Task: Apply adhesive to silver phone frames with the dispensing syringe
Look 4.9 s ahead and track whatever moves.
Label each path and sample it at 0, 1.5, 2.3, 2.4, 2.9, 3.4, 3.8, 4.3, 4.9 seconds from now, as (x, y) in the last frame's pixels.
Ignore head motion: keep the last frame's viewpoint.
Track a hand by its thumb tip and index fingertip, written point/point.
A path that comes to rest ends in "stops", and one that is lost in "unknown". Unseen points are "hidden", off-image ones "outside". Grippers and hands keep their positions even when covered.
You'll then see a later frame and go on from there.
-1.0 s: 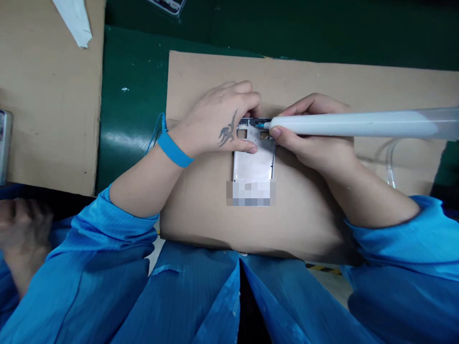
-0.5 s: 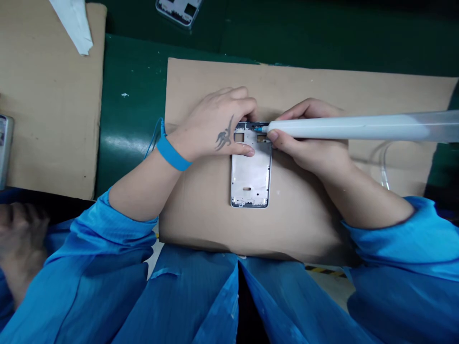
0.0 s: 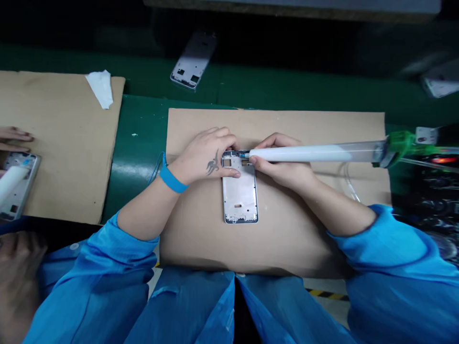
white adhesive dispensing syringe: (326, 153) (318, 156) (323, 180) (305, 192) (358, 89) (239, 72) (298, 93) (278, 196) (345, 163)
silver phone frame: (240, 187) (236, 190) (230, 196) (232, 195) (305, 94) outside stops
silver phone frame: (194, 60) (194, 60) (194, 60) (194, 60) (194, 60) (265, 39) (283, 80) (235, 180) (242, 194)
left hand: (246, 181)/(235, 154) (243, 181)/(236, 154) (232, 143)/(223, 129) (223, 135)/(217, 126) (215, 138)/(215, 130) (212, 135)/(210, 128) (203, 127)/(205, 122) (222, 152)/(223, 137) (245, 180)/(232, 154)
right hand: (244, 159)/(258, 154) (244, 157)/(255, 153) (262, 159)/(259, 142) (253, 169)/(248, 152) (329, 86)/(347, 71) (244, 80)/(277, 47) (282, 108)/(300, 63) (246, 177)/(245, 169) (278, 145)/(257, 133)

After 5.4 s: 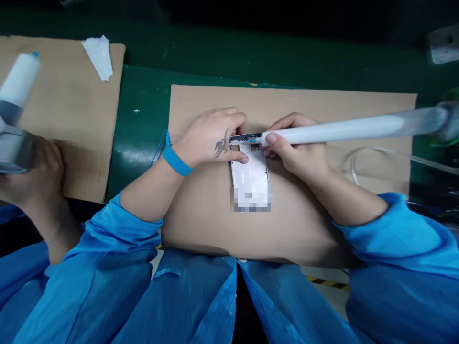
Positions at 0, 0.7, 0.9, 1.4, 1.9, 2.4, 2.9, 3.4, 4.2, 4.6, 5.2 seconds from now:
white adhesive dispensing syringe: (355, 129) (338, 142) (335, 141) (336, 140) (335, 137) (336, 136) (340, 140) (345, 138) (345, 138) (342, 139) (332, 141)
right hand: (257, 140)/(265, 135) (248, 142)/(261, 136) (247, 143)/(262, 138) (247, 144)/(262, 139) (249, 144)/(263, 140) (249, 142)/(265, 139) stops

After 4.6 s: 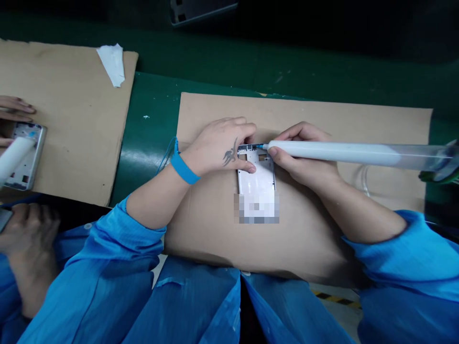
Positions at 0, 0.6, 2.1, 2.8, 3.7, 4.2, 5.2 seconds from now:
white adhesive dispensing syringe: (359, 153) (347, 154) (328, 188) (384, 65) (294, 62) (280, 75) (341, 146)
silver phone frame: (257, 183) (256, 184) (245, 200) (360, 63) outside stops
silver phone frame: (204, 10) (204, 10) (204, 10) (204, 10) (272, 42) (259, 60) (258, 217)
left hand: (259, 170)/(247, 146) (257, 170)/(247, 147) (226, 118)/(233, 107) (210, 119)/(220, 111) (207, 118)/(220, 110) (208, 122)/(218, 117) (244, 142)/(236, 124)
right hand: (262, 148)/(276, 146) (262, 150)/(270, 145) (286, 164)/(287, 133) (369, 25)/(383, 51) (266, 73)/(286, 15) (269, 79)/(284, 33) (301, 141)/(301, 111)

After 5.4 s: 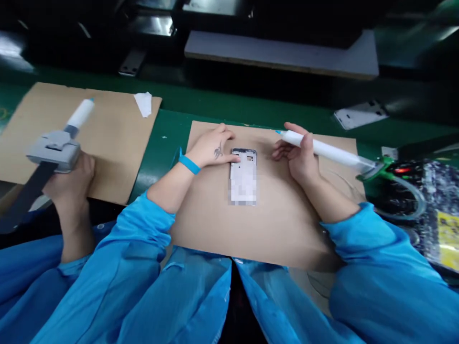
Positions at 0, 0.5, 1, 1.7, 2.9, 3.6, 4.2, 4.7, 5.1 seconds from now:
white adhesive dispensing syringe: (328, 152) (305, 156) (302, 158) (298, 156) (294, 155) (299, 154) stops
silver phone frame: (244, 176) (245, 171) (240, 169) (238, 168) stops
left hand: (239, 161)/(233, 138) (245, 172)/(237, 155) (246, 172)/(241, 155) (245, 171)/(241, 154) (245, 172)/(241, 155) (247, 171)/(241, 157) stops
right hand: (301, 134)/(281, 126) (250, 155)/(256, 154) (247, 155)/(255, 153) (246, 155)/(256, 153) (247, 156)/(256, 155) (247, 156)/(257, 156) (246, 160)/(259, 155) (248, 157)/(261, 154) (250, 155)/(261, 154)

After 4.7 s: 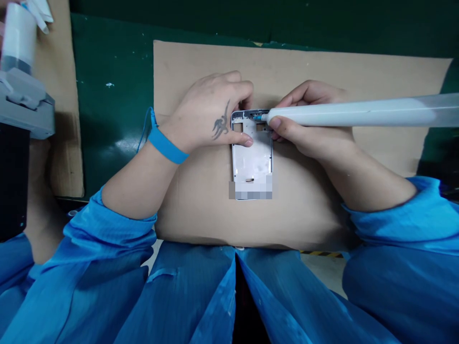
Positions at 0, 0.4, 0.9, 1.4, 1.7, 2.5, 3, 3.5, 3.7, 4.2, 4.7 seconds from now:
white adhesive dispensing syringe: (364, 114) (366, 113) (367, 113) (367, 112) (363, 111) (367, 111) (367, 114) (371, 111) (371, 111) (318, 157) (368, 31)
silver phone frame: (252, 155) (252, 155) (252, 155) (252, 155) (252, 155) (252, 155) (252, 155) (252, 155) (252, 156) (261, 135) outside
left hand: (257, 146)/(248, 118) (259, 148)/(249, 118) (254, 146)/(247, 119) (254, 150)/(244, 117) (251, 151)/(245, 116) (252, 148)/(246, 119) (254, 150)/(244, 119) (252, 150)/(244, 119) (251, 150)/(244, 120) (233, 86)/(229, 74) (219, 96)/(217, 88)
right hand: (260, 123)/(280, 114) (265, 120)/(280, 114) (263, 118)/(281, 113) (264, 113)/(281, 111) (263, 113)/(278, 111) (262, 114)/(281, 109) (263, 118)/(278, 112) (267, 116)/(283, 112) (267, 117)/(281, 112) (268, 130)/(270, 101) (300, 10)/outside

